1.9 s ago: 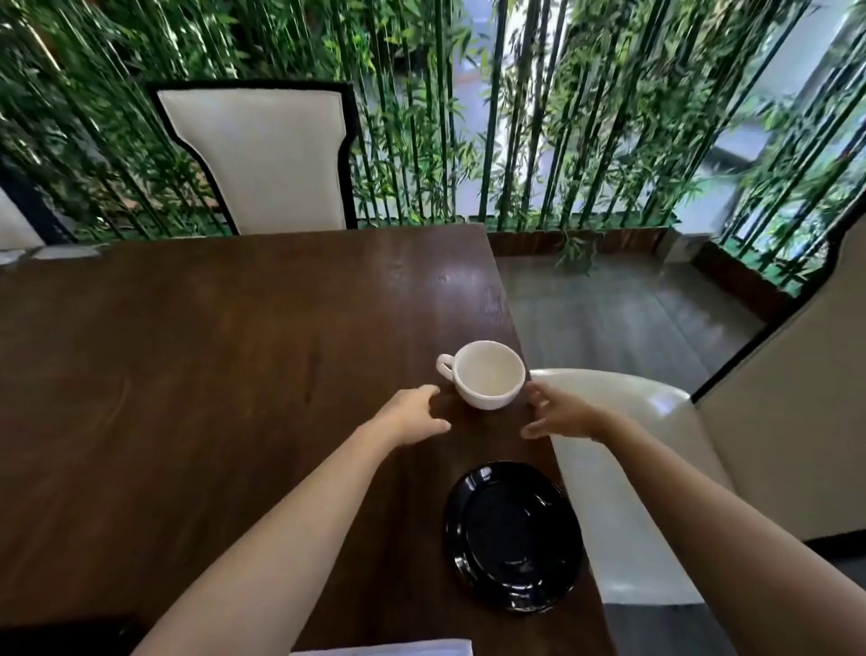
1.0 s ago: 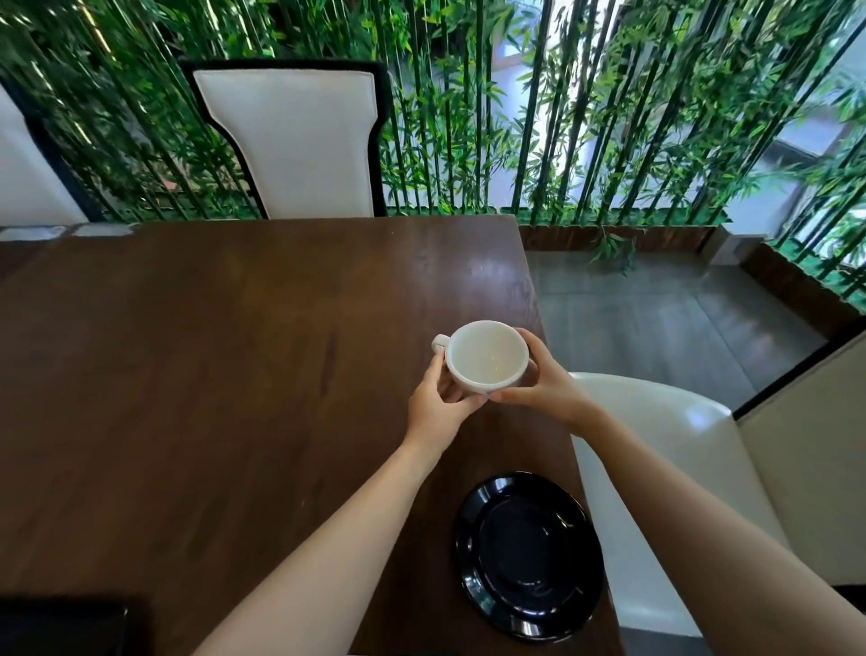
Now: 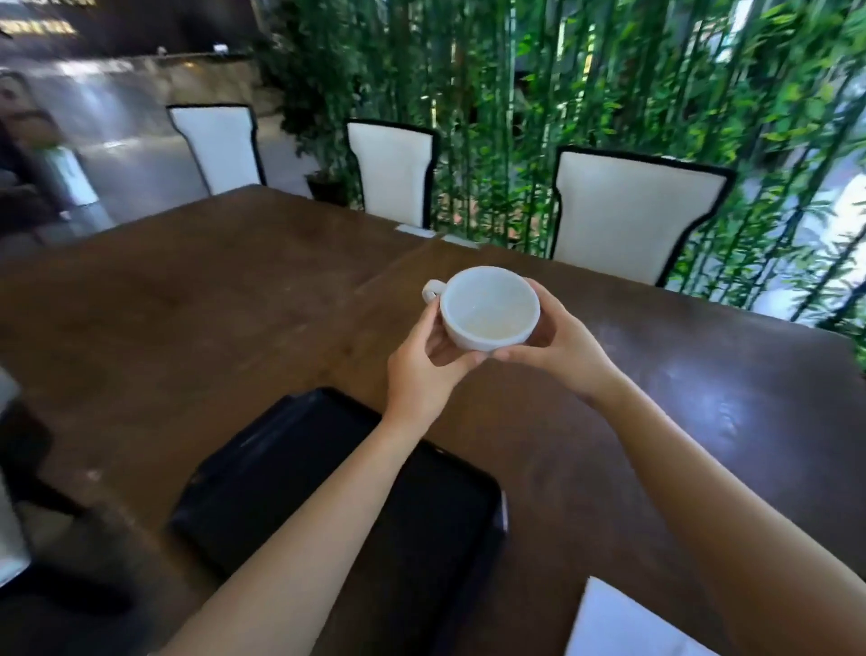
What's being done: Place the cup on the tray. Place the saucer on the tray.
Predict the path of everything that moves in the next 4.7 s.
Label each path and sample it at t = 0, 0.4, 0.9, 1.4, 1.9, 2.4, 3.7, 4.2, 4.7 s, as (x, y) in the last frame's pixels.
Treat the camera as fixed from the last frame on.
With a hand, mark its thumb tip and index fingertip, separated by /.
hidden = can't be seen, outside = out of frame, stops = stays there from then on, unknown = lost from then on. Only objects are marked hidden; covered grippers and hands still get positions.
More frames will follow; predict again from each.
white cup: (489, 308) (342, 359) (332, 425) (344, 429) (345, 425) (338, 427) hidden hidden hidden
left hand: (486, 353)/(441, 290) (340, 398)/(305, 344) (338, 457)/(302, 421) (351, 457)/(314, 424) (345, 458)/(311, 423) (313, 453)/(305, 441) outside/(854, 487) (807, 608)/(790, 543) (789, 592)/(814, 584)
right hand: (493, 357)/(508, 283) (341, 398)/(353, 334) (339, 459)/(333, 406) (348, 460)/(344, 410) (352, 454)/(357, 409) (397, 443)/(402, 396) outside outside outside

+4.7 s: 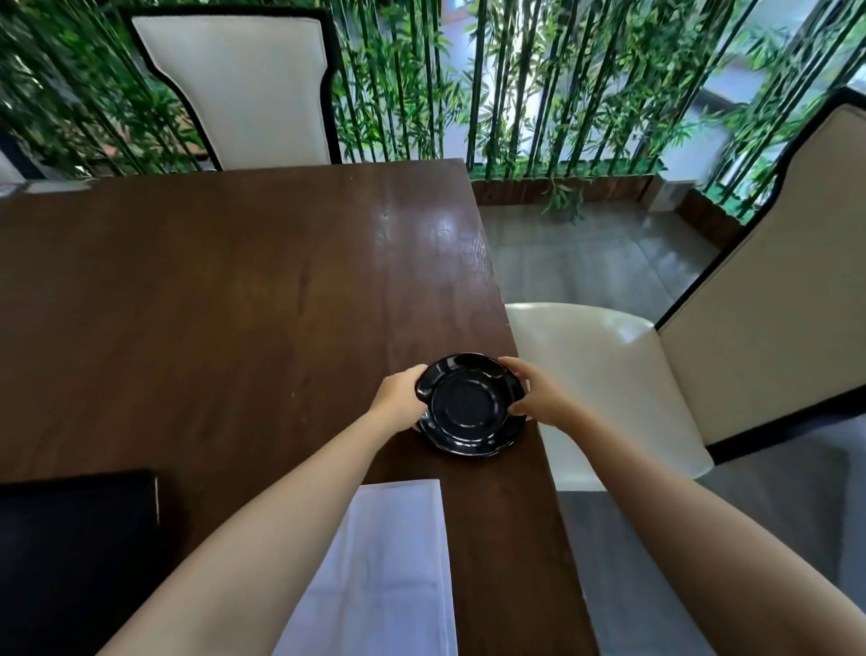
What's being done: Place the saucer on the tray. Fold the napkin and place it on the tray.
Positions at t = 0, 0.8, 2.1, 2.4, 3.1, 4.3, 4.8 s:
black saucer: (470, 403) (248, 419) outside outside outside stops
white cloth napkin: (379, 575) (379, 575) (379, 575) (379, 575) (379, 575) (379, 575) (366, 596)
left hand: (416, 400)/(434, 381) (191, 436)/(208, 379) outside outside outside (312, 563)/(317, 514) (292, 507)/(299, 498)
right hand: (513, 415)/(498, 360) (329, 397)/(289, 343) outside outside outside (403, 509)/(398, 465) (424, 504)/(424, 488)

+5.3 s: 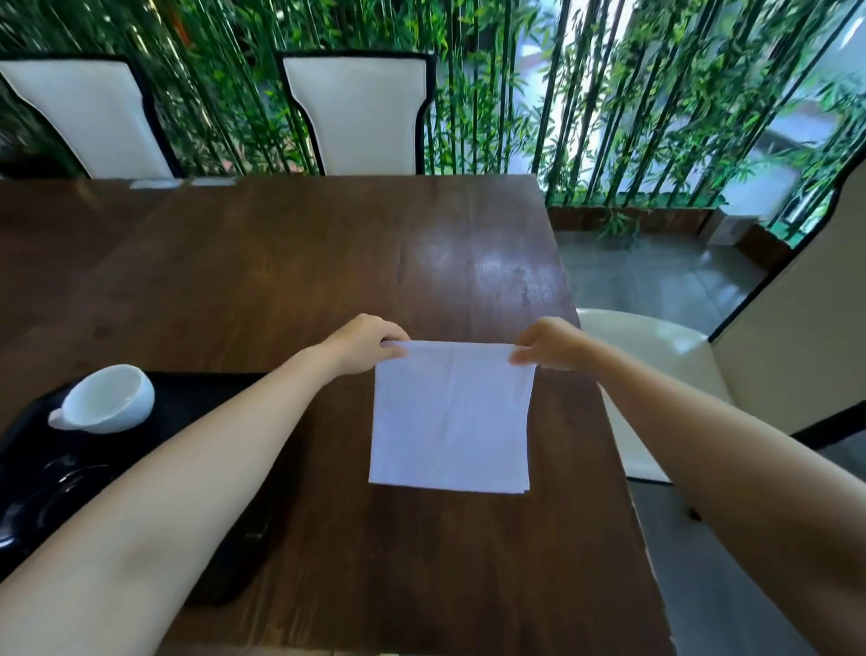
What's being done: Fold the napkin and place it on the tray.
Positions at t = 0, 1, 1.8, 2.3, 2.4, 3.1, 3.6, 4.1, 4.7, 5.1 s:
white cloth napkin: (452, 414) (457, 454) (449, 422) (456, 418) (456, 419) (459, 424) (454, 439) (462, 427) (454, 419) (463, 431)
left hand: (403, 346)/(409, 349) (405, 507)/(401, 504) (393, 403)/(398, 400) (437, 425)/(430, 397) (433, 427)/(425, 395) (437, 428)/(420, 394) (403, 422)/(394, 420) (421, 388)/(419, 386) (421, 375)/(420, 375) (462, 468)/(456, 457)
right hand: (515, 359)/(532, 367) (532, 494)/(529, 492) (516, 397)/(516, 403) (441, 421)/(436, 394) (439, 425)/(439, 393) (484, 417)/(491, 385) (494, 441)/(516, 411) (467, 388)/(481, 343) (456, 367)/(453, 363) (495, 431)/(480, 423)

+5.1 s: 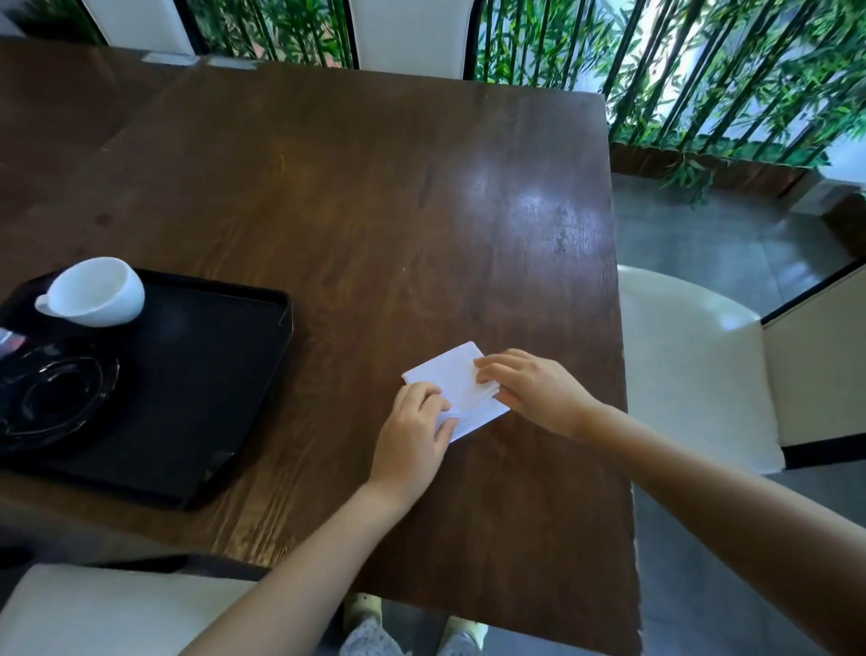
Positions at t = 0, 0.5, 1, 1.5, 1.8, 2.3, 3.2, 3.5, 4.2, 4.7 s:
white cloth napkin: (455, 388) (453, 393) (453, 399) (454, 398) (446, 398) (459, 386) (487, 171) (354, 187) (28, 182) (187, 351)
left hand: (452, 423)/(446, 411) (457, 432)/(448, 429) (446, 387)/(433, 356) (448, 389)/(432, 354) (430, 385)/(402, 354) (439, 355)/(437, 361) (443, 117)/(435, 183) (281, 121)/(307, 174) outside (106, 389)/(117, 382)
right hand: (495, 389)/(481, 377) (494, 418)/(485, 389) (453, 382)/(453, 341) (461, 389)/(465, 346) (462, 389)/(472, 346) (469, 373)/(488, 333) (566, 85)/(565, 159) (395, 129)/(410, 168) (57, 153)/(72, 163) (196, 327)/(200, 333)

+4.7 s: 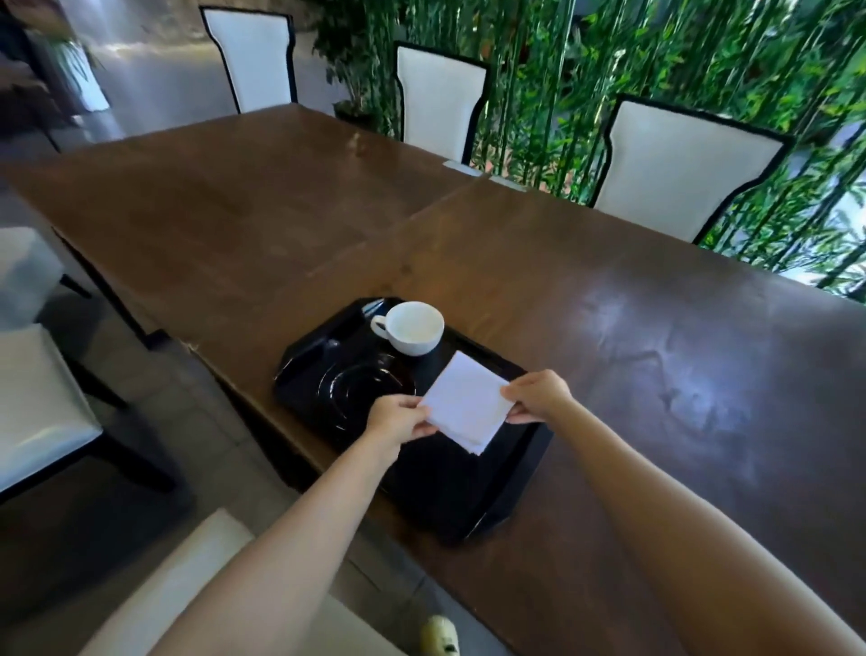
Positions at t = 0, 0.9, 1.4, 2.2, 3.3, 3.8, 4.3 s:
white cup: (414, 327) (414, 327) (414, 327) (417, 326) (437, 330) stops
white cloth napkin: (468, 402) (457, 428) (460, 429) (464, 442) (464, 442) (455, 435) (457, 424)
left hand: (430, 412)/(429, 408) (441, 451)/(447, 421) (440, 453)/(449, 424) (381, 326)/(377, 309) (330, 380)/(351, 352) (393, 389)/(397, 358) (444, 445)/(455, 419)
right hand: (506, 391)/(504, 396) (455, 447)/(483, 402) (452, 446)/(485, 405) (417, 350)/(436, 314) (400, 413)/(418, 371) (443, 417)/(466, 371) (452, 455)/(475, 397)

